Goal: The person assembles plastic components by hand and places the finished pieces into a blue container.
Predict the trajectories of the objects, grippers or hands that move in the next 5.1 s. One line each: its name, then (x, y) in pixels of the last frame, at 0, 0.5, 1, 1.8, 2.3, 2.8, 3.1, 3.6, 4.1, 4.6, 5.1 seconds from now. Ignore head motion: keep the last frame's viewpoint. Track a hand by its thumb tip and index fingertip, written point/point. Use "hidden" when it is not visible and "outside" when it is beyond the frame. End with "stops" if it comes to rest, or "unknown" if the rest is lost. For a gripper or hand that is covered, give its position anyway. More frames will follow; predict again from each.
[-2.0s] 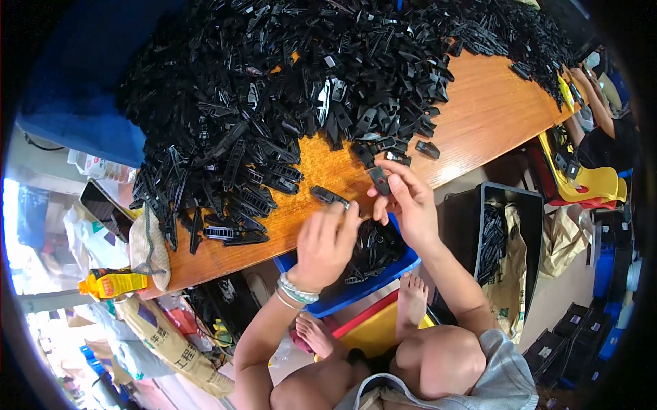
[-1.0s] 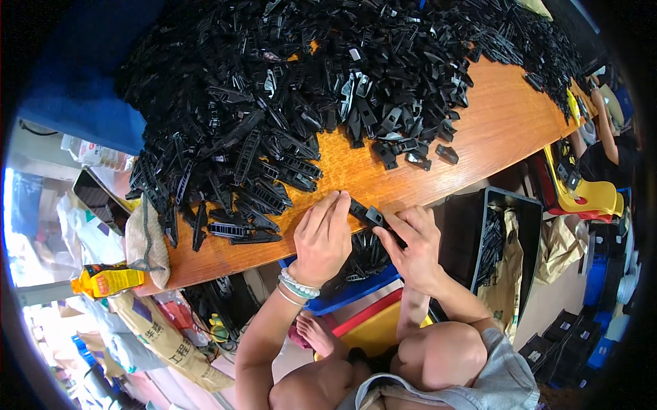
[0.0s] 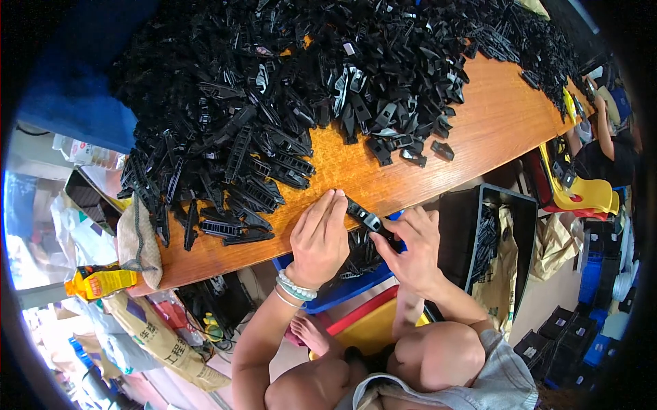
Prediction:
long black clip base 2: (291, 178) (291, 178) (307, 187) (335, 201) hidden hidden hidden hidden hidden hidden hidden
short black clip cap 2: (379, 151) (379, 151) (365, 171) (359, 200) hidden hidden hidden hidden hidden hidden hidden
long black clip base 3: (295, 164) (295, 164) (295, 164) (295, 164) (312, 165) (323, 200) (323, 201) (341, 209) (340, 211) (341, 211) hidden
short black clip cap 3: hidden hidden hidden (361, 178) (358, 176) (363, 191) (346, 195) (335, 198) (336, 198) (359, 208) hidden
left hand: (335, 215)/(340, 193) (329, 223)/(336, 201) (295, 200)/(291, 177) (325, 215)/(325, 198) (311, 186)/(317, 157) (338, 220)/(331, 208) (307, 214)/(307, 196) (321, 222)/(324, 204) (326, 224)/(330, 207) (329, 222)/(333, 208) (295, 170)/(302, 144)
right hand: (374, 235)/(383, 223) (373, 238)/(379, 221) (380, 174)/(368, 157) (367, 210)/(365, 193) (371, 197)/(368, 177) (371, 187)/(362, 177) (353, 200)/(346, 183) (350, 198)/(341, 188) (346, 206)/(340, 188) (372, 214)/(365, 198) (407, 197)/(403, 186)

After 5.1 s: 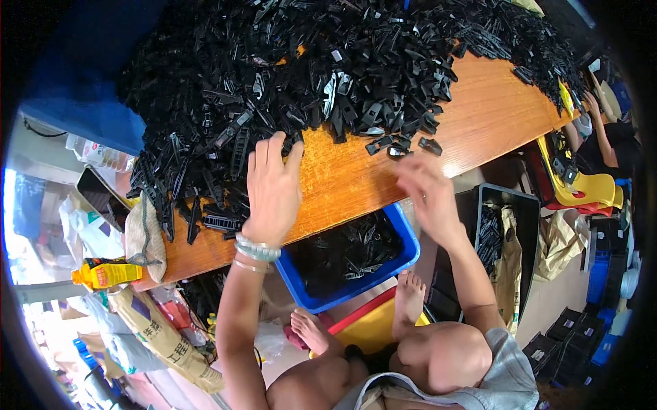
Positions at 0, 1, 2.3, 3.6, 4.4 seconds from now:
long black clip base 4: (287, 148) (332, 191) hidden hidden hidden
short black clip cap 4: (398, 153) (356, 187) hidden hidden hidden
short black clip cap 5: (402, 141) (402, 141) (361, 183) hidden hidden
short black clip cap 6: (379, 145) (379, 145) (379, 145) (371, 164) (356, 190)
left hand: (291, 169)/(296, 144) (320, 199)/(319, 185) (322, 214)/(319, 199) (321, 200)/(309, 185) (322, 208)/(322, 195)
right hand: (397, 192)/(393, 182) (363, 196)/(359, 178) (365, 188)/(353, 177) (379, 163)/(367, 154) (367, 193)/(360, 179)

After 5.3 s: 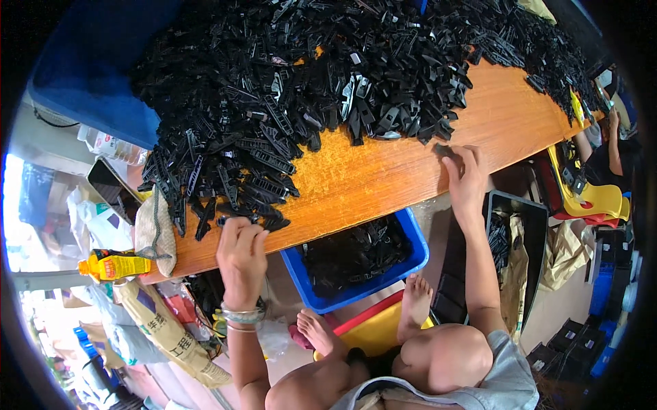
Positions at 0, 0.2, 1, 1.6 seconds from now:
long black clip base 7: (271, 225) (306, 207) (330, 215) (329, 220)
short black clip cap 7: (443, 152) (408, 170) (353, 204) (346, 213)
long black ribbed clip base: (234, 220) (263, 217) stops
left hand: (264, 234)/(260, 231) (301, 219)/(297, 212) (320, 226)/(321, 202) (331, 228)/(328, 211)
right hand: (445, 158)/(455, 147) (414, 177)/(420, 161) (357, 209)/(347, 190) (358, 223)/(351, 211)

